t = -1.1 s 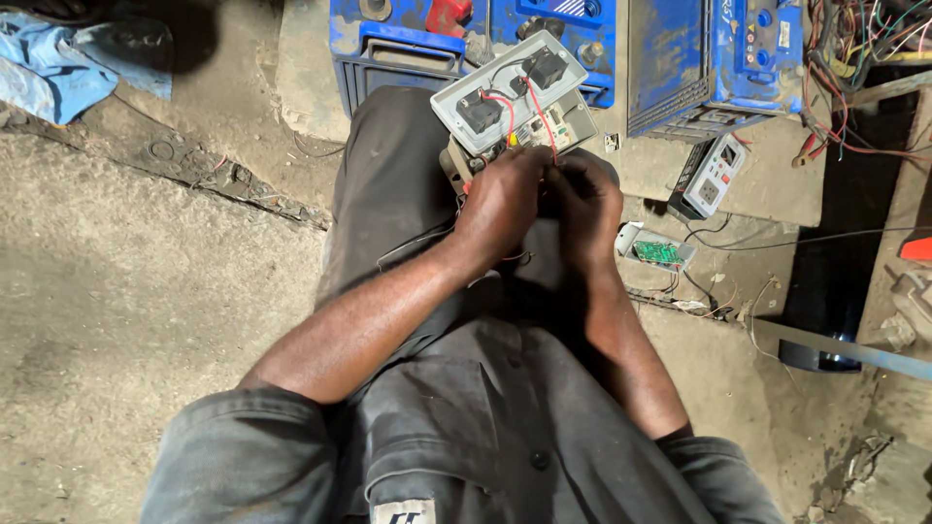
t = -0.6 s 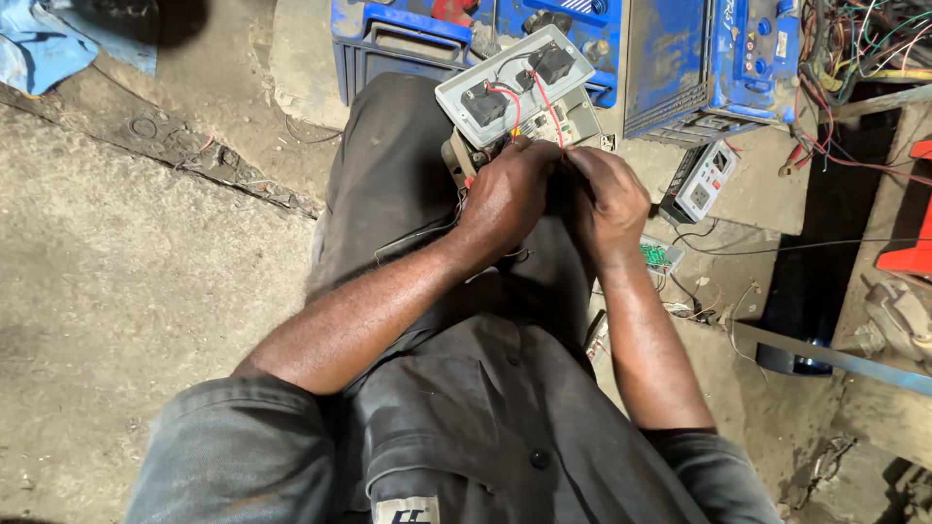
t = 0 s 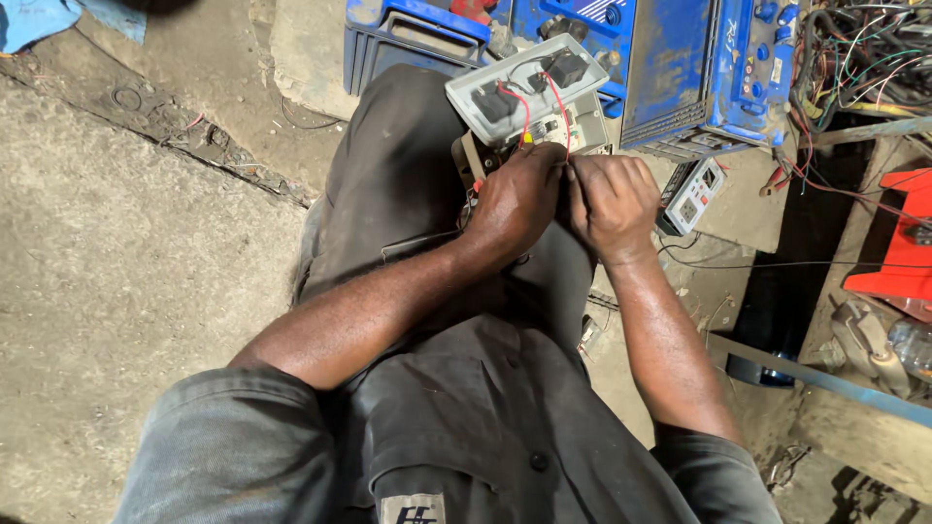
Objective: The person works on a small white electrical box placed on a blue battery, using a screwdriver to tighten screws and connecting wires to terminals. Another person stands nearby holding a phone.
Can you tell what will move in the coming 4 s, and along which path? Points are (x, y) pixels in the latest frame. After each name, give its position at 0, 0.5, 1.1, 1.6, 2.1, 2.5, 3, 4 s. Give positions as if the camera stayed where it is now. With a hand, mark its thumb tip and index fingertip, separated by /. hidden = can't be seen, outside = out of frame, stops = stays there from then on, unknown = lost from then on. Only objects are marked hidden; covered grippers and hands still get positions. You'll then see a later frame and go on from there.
right hand: (574, 166)/(578, 158) (576, 165)/(567, 180) (570, 170)/(579, 165) (571, 162)/(560, 174) (578, 150)/(559, 160) (565, 164)/(573, 150) (576, 182)/(570, 165) (569, 163)/(555, 179)

